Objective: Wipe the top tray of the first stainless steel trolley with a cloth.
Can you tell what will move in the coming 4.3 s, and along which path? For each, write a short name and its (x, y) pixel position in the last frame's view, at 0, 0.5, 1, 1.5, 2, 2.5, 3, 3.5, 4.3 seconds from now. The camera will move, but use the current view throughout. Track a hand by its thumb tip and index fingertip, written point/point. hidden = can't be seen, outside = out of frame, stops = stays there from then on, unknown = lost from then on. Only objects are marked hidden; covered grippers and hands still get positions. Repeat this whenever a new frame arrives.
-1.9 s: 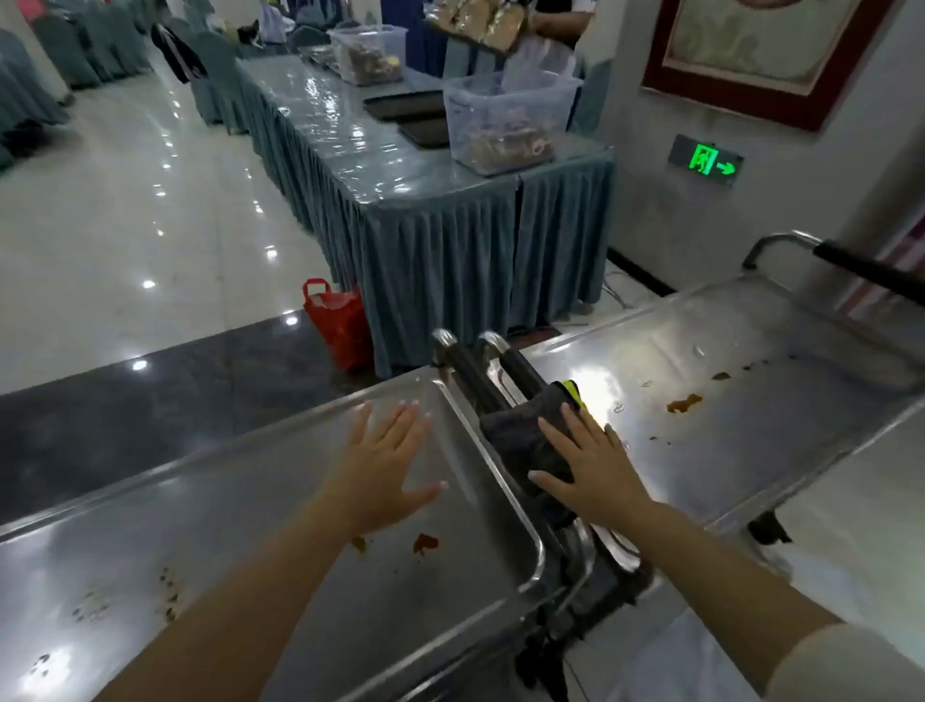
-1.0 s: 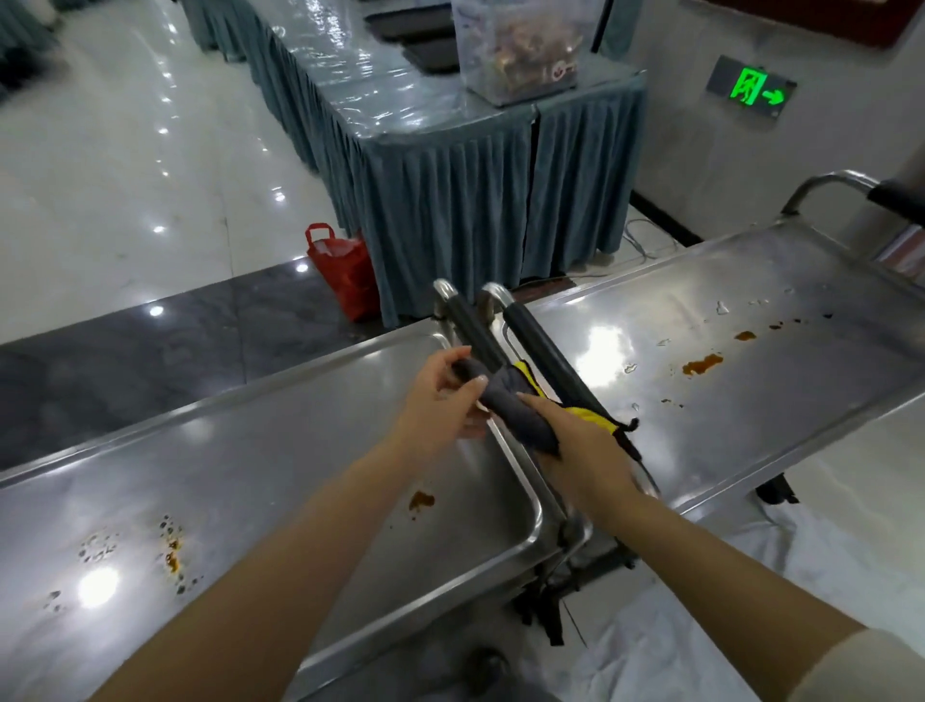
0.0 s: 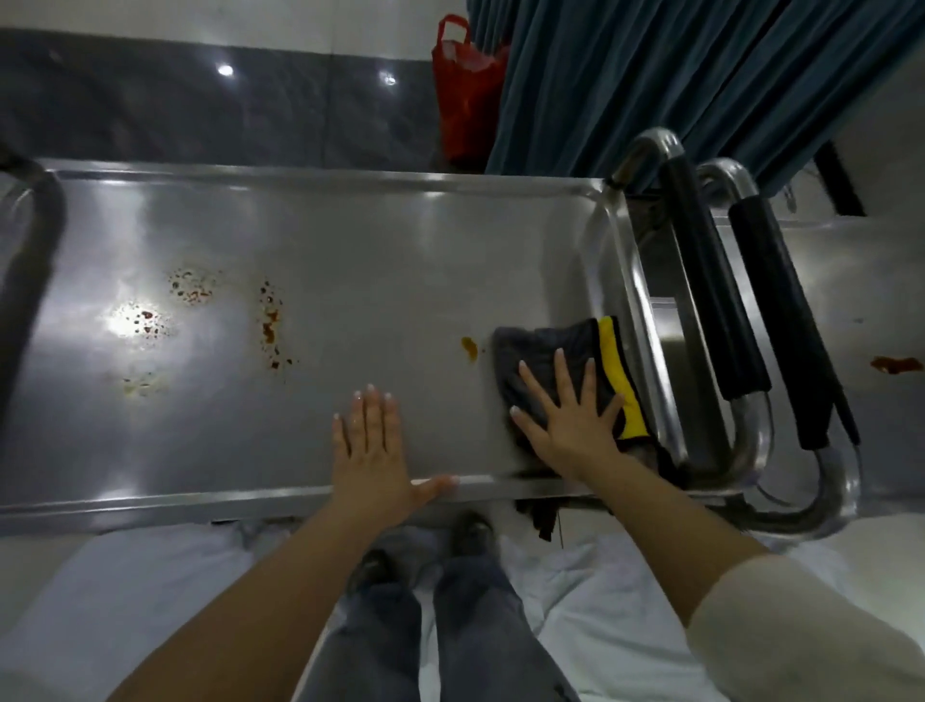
dark grey cloth with yellow stripe: (569, 391) (538, 418) (540, 243) (520, 358) (489, 244) (490, 416) (377, 401) (346, 337) (268, 317)
left hand: (458, 470)/(380, 392) (458, 468)/(381, 391) (459, 461)/(380, 388) (459, 464)/(378, 392) (457, 461)/(380, 389) (430, 463)/(370, 391) (238, 465)/(116, 419) (229, 465)/(114, 417) (227, 470)/(105, 429)
right hand: (513, 407)/(525, 362) (513, 471)/(496, 431) (499, 250)/(504, 220) (490, 410)/(478, 357) (441, 270)/(447, 229) (439, 449)/(456, 390) (325, 435)/(350, 374) (317, 381)/(320, 325) (248, 351)/(233, 321)

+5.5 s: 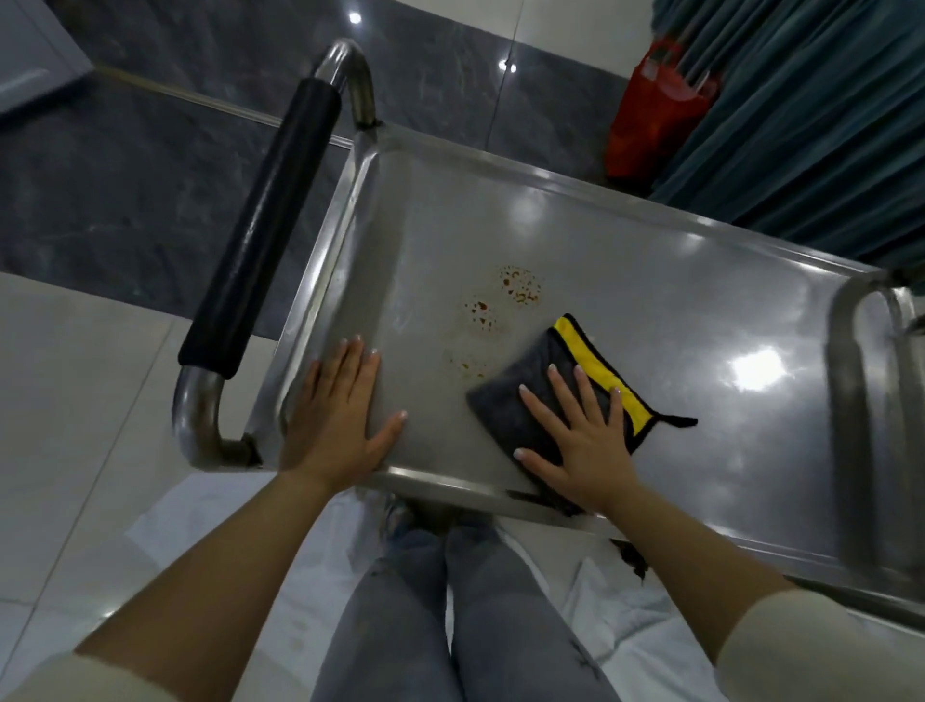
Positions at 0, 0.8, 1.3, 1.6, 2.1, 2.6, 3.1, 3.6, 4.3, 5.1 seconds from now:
dark grey cloth with yellow stripe: (561, 408) (512, 378) (467, 187) (448, 279) (486, 333) (621, 431) (487, 350) (690, 461) (876, 516) (806, 564)
left hand: (403, 410)/(369, 346) (392, 407)/(361, 354) (396, 400)/(352, 345) (390, 400)/(351, 345) (375, 378)/(353, 340) (383, 379)/(355, 338) (395, 380)/(387, 338) (444, 391)/(438, 344) (602, 438)/(569, 382) (602, 471)/(585, 422)
right hand: (519, 448)/(525, 388) (487, 432)/(470, 382) (423, 206)/(431, 170) (415, 316)/(412, 270) (433, 325)/(469, 290) (575, 394)/(621, 379) (439, 386)/(458, 329) (633, 430)/(683, 411) (815, 502)/(847, 469) (792, 563)/(783, 537)

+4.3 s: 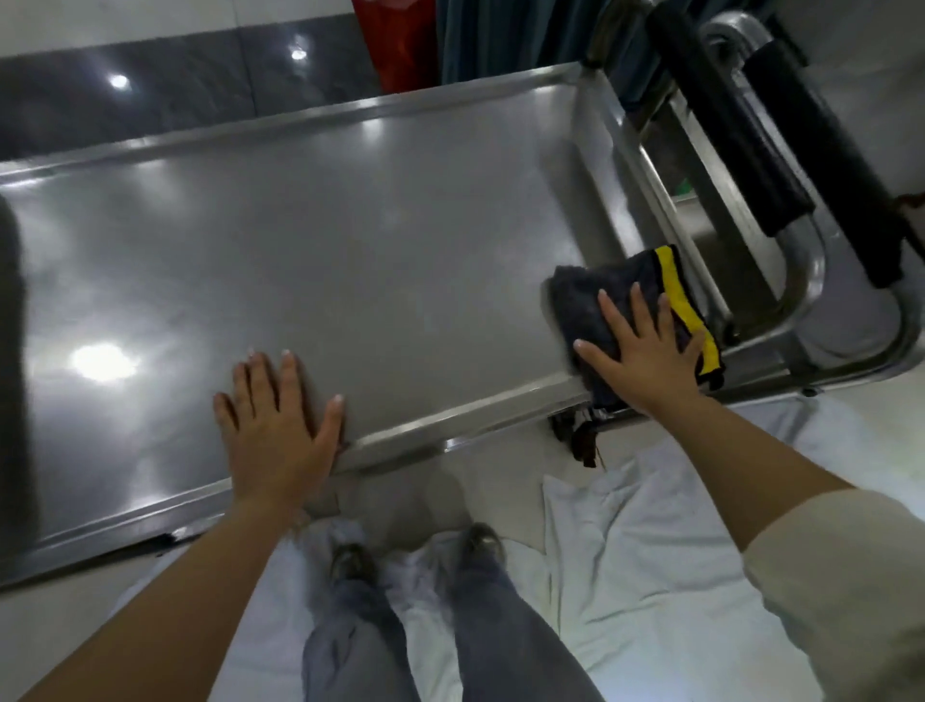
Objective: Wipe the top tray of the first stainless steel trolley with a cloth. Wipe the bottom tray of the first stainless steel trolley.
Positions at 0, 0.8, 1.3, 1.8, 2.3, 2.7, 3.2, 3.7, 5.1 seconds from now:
dark grey cloth with yellow stripe: (636, 324) (555, 416) (599, 495) (505, 428) (519, 407) (496, 402) (579, 365) (495, 395) (273, 467)
left hand: (335, 399)/(288, 359) (343, 433)/(316, 391) (359, 563)/(345, 508) (411, 468)/(410, 441) (428, 415)/(412, 388) (438, 417)/(415, 383) (436, 416)/(413, 383) (419, 424)/(400, 394) (234, 497)/(180, 486)
right hand: (578, 343)/(603, 292) (542, 422)/(527, 402) (603, 477)/(599, 458) (493, 425)/(492, 403) (509, 412)/(511, 385) (468, 409)/(461, 381) (557, 365)/(554, 343) (472, 400)/(463, 375) (250, 488)/(232, 465)

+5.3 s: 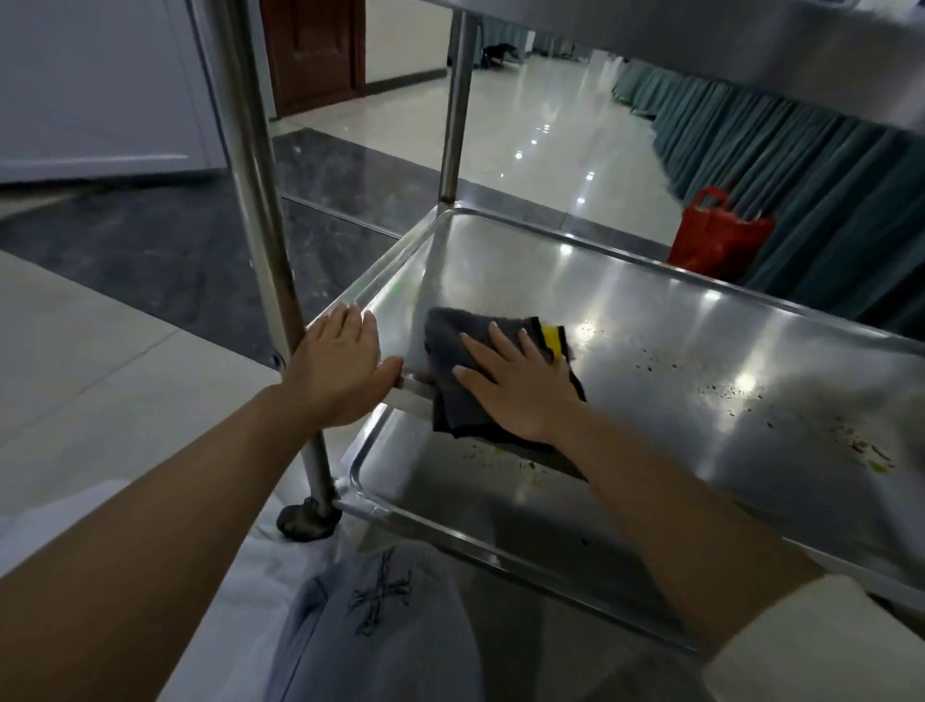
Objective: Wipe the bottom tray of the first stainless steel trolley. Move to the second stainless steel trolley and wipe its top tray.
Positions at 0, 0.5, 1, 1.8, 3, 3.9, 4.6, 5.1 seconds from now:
dark grey cloth with yellow stripe: (499, 372) (451, 341) (707, 421) outside outside (885, 517) hidden hidden
left hand: (396, 353)/(367, 309) (388, 343)/(369, 305) (397, 350)/(380, 338) (620, 412)/(599, 362) (771, 451)/(735, 401) (750, 477)/(726, 427) unknown
right hand: (460, 373)/(460, 339) (411, 334)/(415, 303) (674, 404)/(672, 373) (895, 487)/(883, 448) outside/(923, 471) (891, 517)/(863, 484) unknown

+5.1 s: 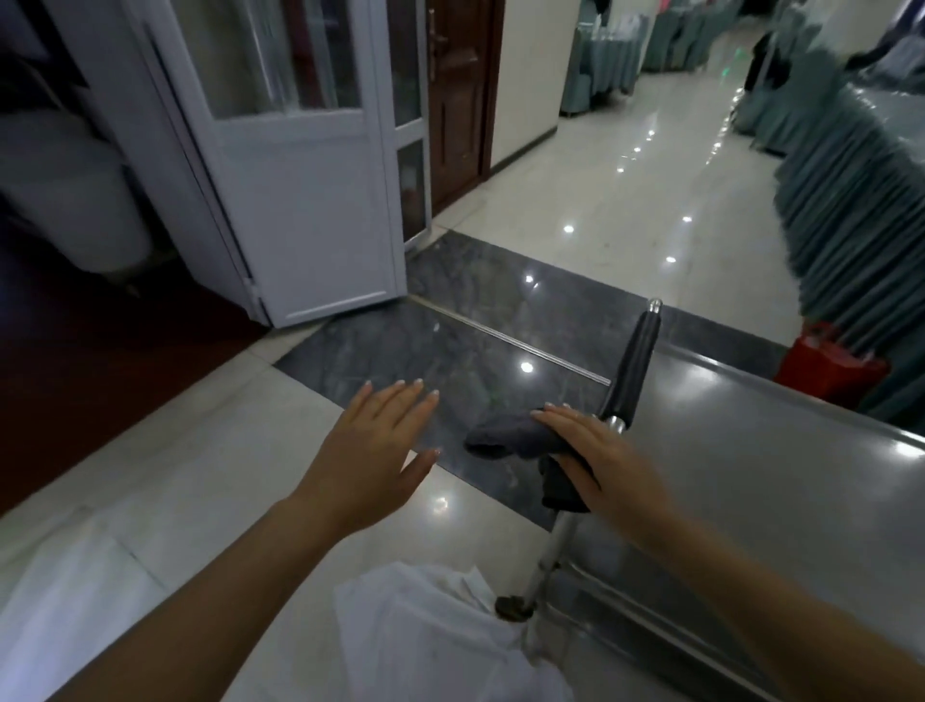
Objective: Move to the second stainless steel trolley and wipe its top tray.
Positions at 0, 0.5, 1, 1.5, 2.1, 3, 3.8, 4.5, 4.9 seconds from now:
dark grey cloth with yellow stripe: (538, 449) (530, 309) (571, 234) (634, 207) (772, 234) outside outside (801, 485) (786, 500)
left hand: (438, 447)/(433, 391) (464, 288)/(468, 256) (515, 217)/(529, 198) (586, 201)/(607, 192) (739, 208)/(769, 204) outside outside (874, 517)/(887, 539) (859, 545)/(895, 585)
right hand: (557, 454)/(538, 414) (539, 312)/(532, 285) (579, 236)/(579, 220) (640, 211)/(646, 198) (776, 236)/(793, 229) outside outside (793, 477)/(799, 488) (809, 504)/(809, 524)

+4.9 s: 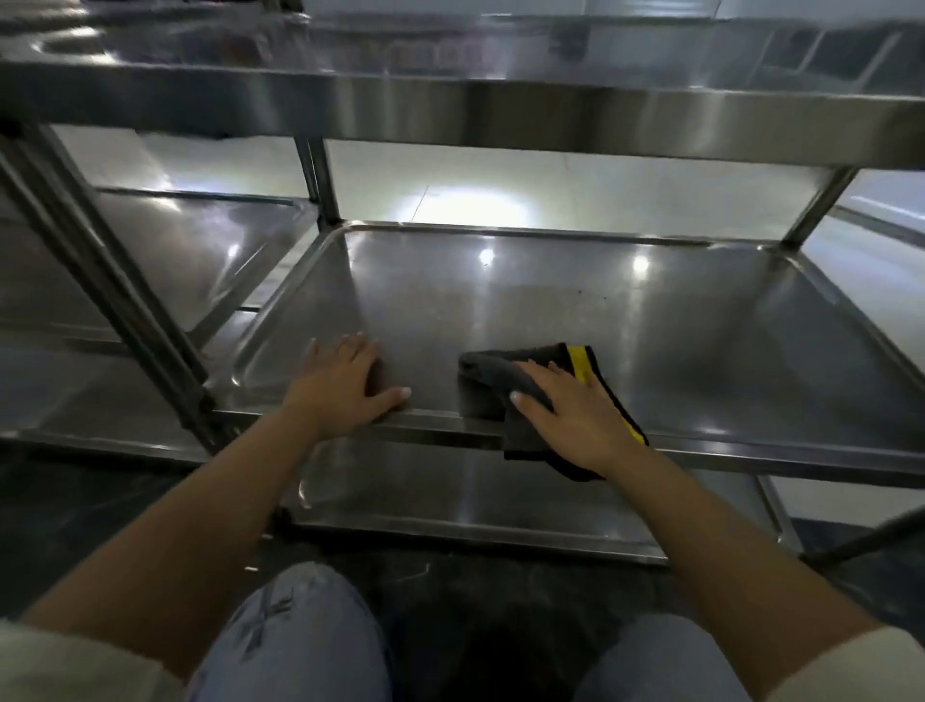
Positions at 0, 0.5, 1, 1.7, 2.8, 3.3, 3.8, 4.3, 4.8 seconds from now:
dark grey cloth with yellow stripe: (546, 402) (465, 360) (426, 359) (538, 327) (599, 306) (660, 377) (728, 323) (853, 385) (721, 422)
left hand: (404, 389)/(375, 343) (348, 349)/(329, 331) (342, 342)/(327, 329) (367, 349)/(361, 324) (486, 359)/(471, 321) (575, 363)/(551, 340) (584, 371)/(558, 342) (592, 369)/(562, 338) (581, 382)/(562, 339)
right hand: (514, 389)/(512, 359) (422, 354)/(421, 329) (401, 359)/(386, 332) (500, 324)/(508, 297) (564, 304)/(575, 280) (630, 383)/(624, 344) (679, 315)/(693, 292) (796, 366)/(821, 342) (673, 427)/(677, 374)

